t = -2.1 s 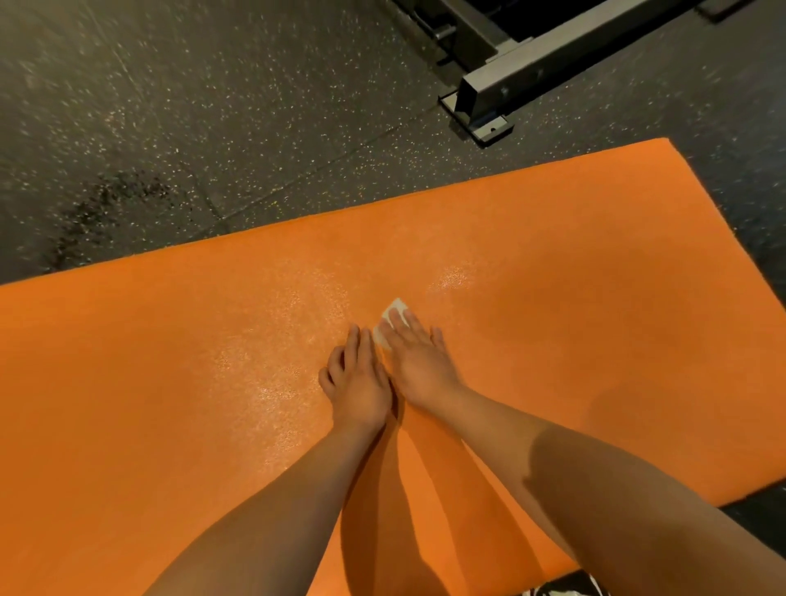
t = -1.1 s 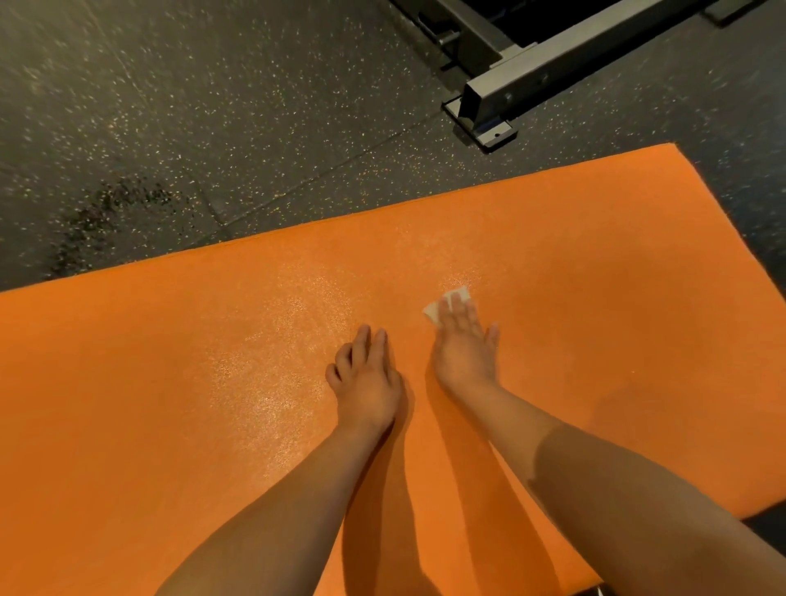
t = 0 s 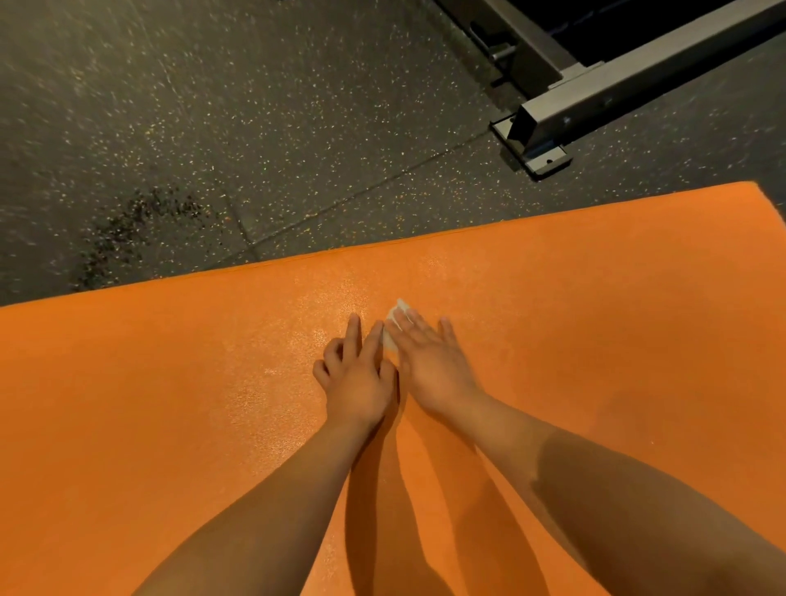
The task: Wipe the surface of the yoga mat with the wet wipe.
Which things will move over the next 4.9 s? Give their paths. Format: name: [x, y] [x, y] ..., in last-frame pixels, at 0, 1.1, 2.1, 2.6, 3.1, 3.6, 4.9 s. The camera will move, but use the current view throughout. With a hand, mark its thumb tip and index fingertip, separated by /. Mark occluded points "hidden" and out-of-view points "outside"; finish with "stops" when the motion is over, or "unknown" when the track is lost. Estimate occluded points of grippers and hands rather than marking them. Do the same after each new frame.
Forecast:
white wet wipe: [397, 321] [429, 256] [414, 285] [465, 343] [507, 502] [591, 583] outside
orange yoga mat: [375, 436] [375, 436] [375, 436] [375, 436] [375, 436] [375, 436] [344, 472]
left hand: [384, 358]/[377, 322] [388, 309]/[373, 278] [409, 309]/[382, 281] [450, 387]/[436, 347] [486, 552]/[476, 498] outside outside
right hand: [405, 347]/[394, 311] [432, 289]/[428, 244] [417, 310]/[406, 281] [472, 367]/[459, 334] [510, 534]/[491, 485] outside/[574, 558] outside

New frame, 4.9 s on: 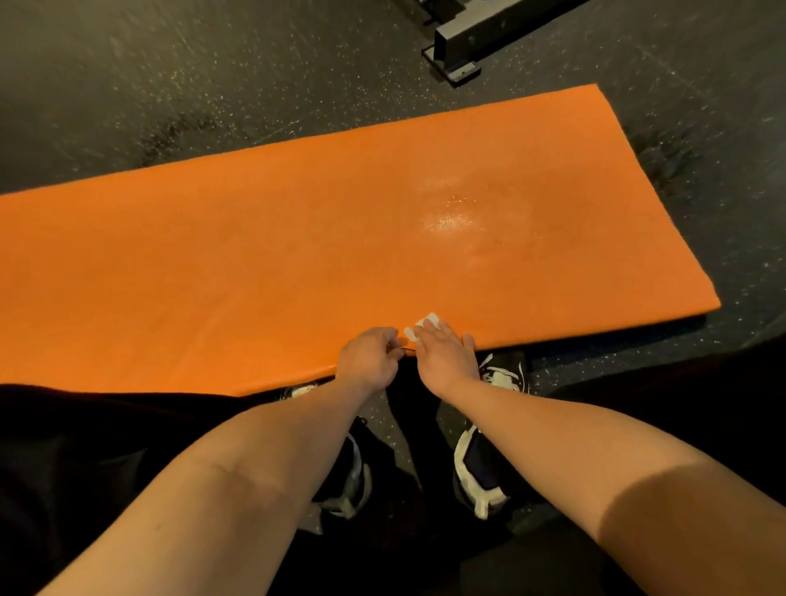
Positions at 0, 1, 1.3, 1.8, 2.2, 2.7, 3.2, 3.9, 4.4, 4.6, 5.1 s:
white wet wipe: [422, 327] [487, 318] [459, 326] [458, 327] [474, 318] [502, 306] [495, 298] [472, 326] [473, 314] [503, 308] [486, 307]
left hand: [401, 347]/[397, 349] [427, 344]/[423, 328] [431, 338]/[430, 324] [429, 341]/[428, 323] [438, 337]/[437, 320] [440, 333]/[443, 313] [440, 339]/[439, 314] [451, 343]/[447, 322] [444, 346]/[448, 323] stops
right hand: [421, 338]/[414, 324] [480, 343]/[487, 308] [475, 352]/[460, 314] [470, 356]/[455, 319] [474, 349]/[466, 311] [499, 331]/[496, 296] [493, 327]/[495, 289] [473, 362]/[467, 321] [476, 345]/[471, 306] [496, 339]/[503, 300] [481, 340]/[483, 309]

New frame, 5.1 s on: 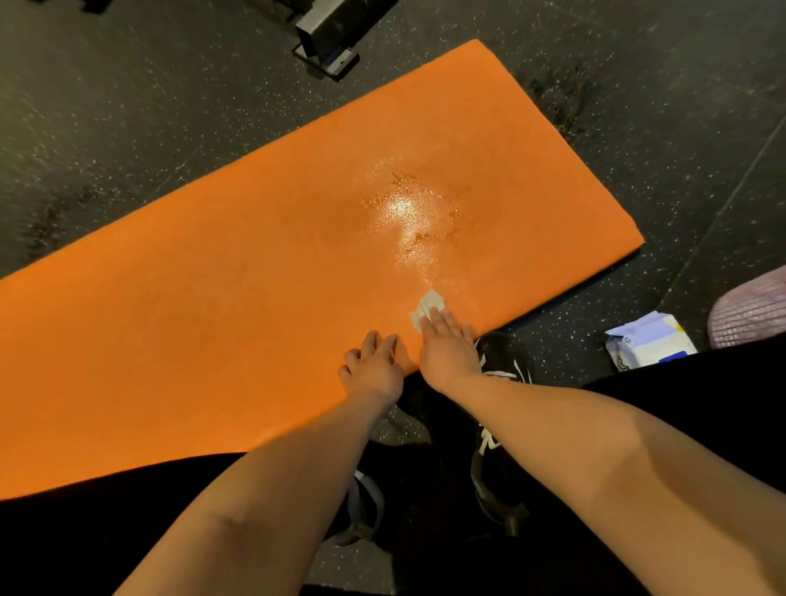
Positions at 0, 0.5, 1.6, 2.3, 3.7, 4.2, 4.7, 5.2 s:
white wet wipe: [427, 308] [416, 325] [430, 288] [467, 307] [386, 254] [395, 254] [407, 254] [422, 278]
left hand: [391, 362]/[394, 336] [393, 364]/[394, 339] [401, 337]/[386, 311] [415, 352]/[405, 322] [368, 314]/[360, 289] [391, 297]/[384, 273] [403, 288]/[390, 261] [411, 302]/[401, 277]
right hand: [431, 345]/[425, 310] [420, 362]/[412, 331] [443, 318]/[429, 288] [460, 340]/[465, 302] [388, 285]/[382, 255] [396, 278]/[389, 257] [416, 283]/[404, 251] [435, 302]/[423, 272]

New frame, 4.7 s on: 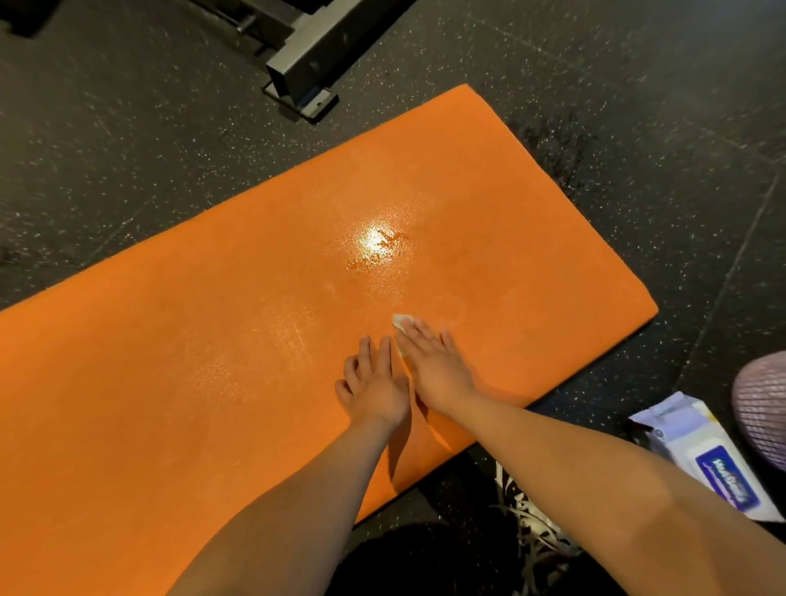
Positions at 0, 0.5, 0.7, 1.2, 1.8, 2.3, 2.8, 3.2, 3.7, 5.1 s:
white wet wipe: [403, 328] [422, 359] [464, 349] [493, 377] [419, 395] [403, 339] [434, 298] [399, 299] [386, 271] [379, 255]
left hand: [401, 370]/[384, 336] [411, 390]/[397, 358] [425, 406]/[406, 370] [425, 433]/[413, 393] [410, 426]/[395, 394] [379, 376]/[360, 347] [385, 351]/[371, 321] [367, 353]/[352, 317] [336, 335]/[312, 306] [326, 322]/[306, 293]
right hand: [415, 363]/[399, 325] [438, 388]/[422, 351] [465, 376]/[464, 338] [484, 416]/[485, 369] [420, 434]/[411, 392] [403, 362]/[401, 331] [428, 321]/[431, 289] [414, 331]/[399, 289] [395, 299]/[389, 259] [389, 293]/[379, 244]

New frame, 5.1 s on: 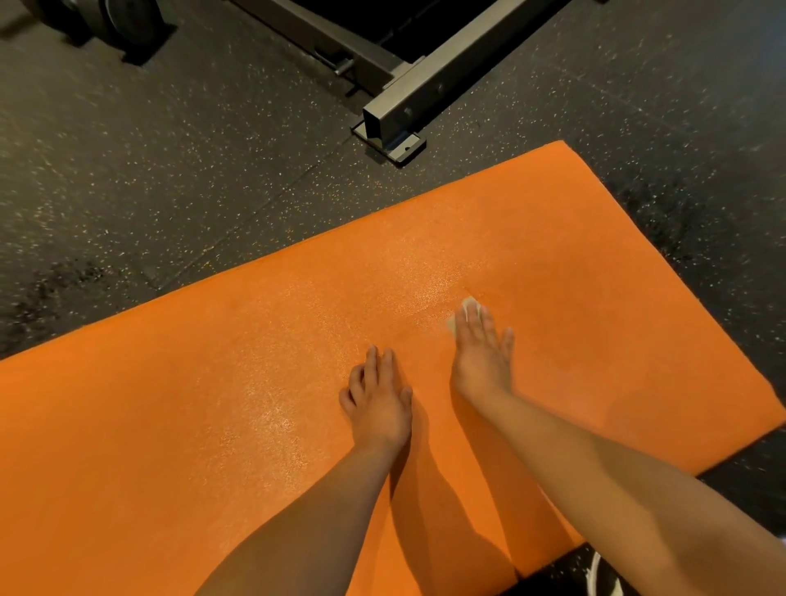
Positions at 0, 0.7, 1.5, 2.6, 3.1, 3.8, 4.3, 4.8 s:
white wet wipe: [464, 315] [405, 325] [474, 320] [399, 293] [387, 278] [451, 247] [429, 223] [367, 218]
left hand: [404, 382]/[383, 348] [407, 367]/[391, 335] [417, 369]/[403, 334] [396, 334]/[382, 307] [380, 312]/[363, 286] [383, 297]/[363, 274] [367, 273]/[340, 256] [363, 280]/[340, 254]
right hand: [472, 357]/[466, 303] [413, 364]/[399, 323] [463, 359]/[463, 314] [402, 322]/[395, 291] [392, 307]/[379, 277] [454, 274]/[454, 237] [432, 254]/[428, 213] [372, 253]/[359, 216]

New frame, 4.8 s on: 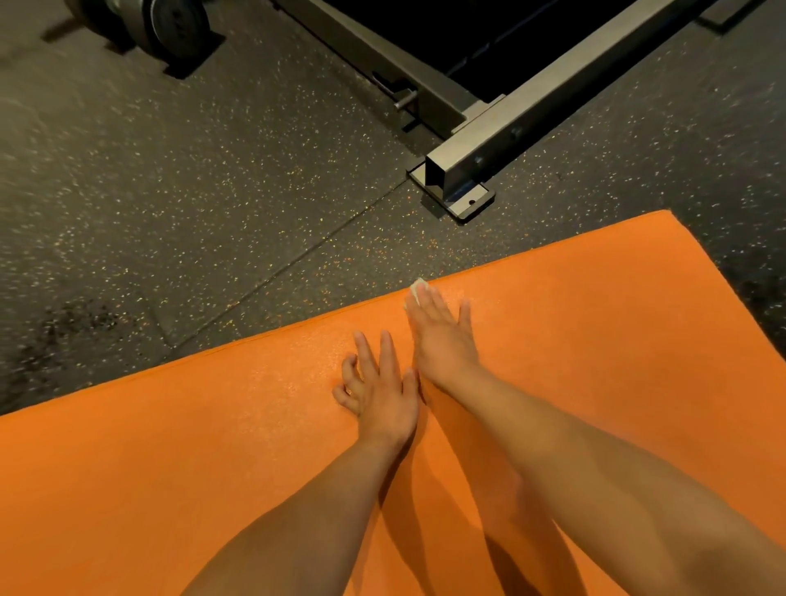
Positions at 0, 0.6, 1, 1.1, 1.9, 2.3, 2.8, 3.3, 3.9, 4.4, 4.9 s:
white wet wipe: [420, 291] [430, 296] [443, 291] [463, 291] [602, 500] outside outside outside outside outside outside
orange yoga mat: [341, 495] [341, 495] [341, 495] [341, 495] [341, 495] [341, 495] [341, 495] [341, 495] [302, 554] [307, 565] [299, 565]
left hand: [408, 369]/[384, 333] [436, 351]/[420, 318] [438, 353]/[418, 316] [444, 349]/[419, 316] [533, 539]/[512, 483] outside outside outside outside outside outside
right hand: [422, 334]/[410, 288] [438, 337]/[421, 296] [448, 338]/[436, 288] [462, 339]/[457, 287] [599, 554]/[590, 490] outside outside outside outside outside outside

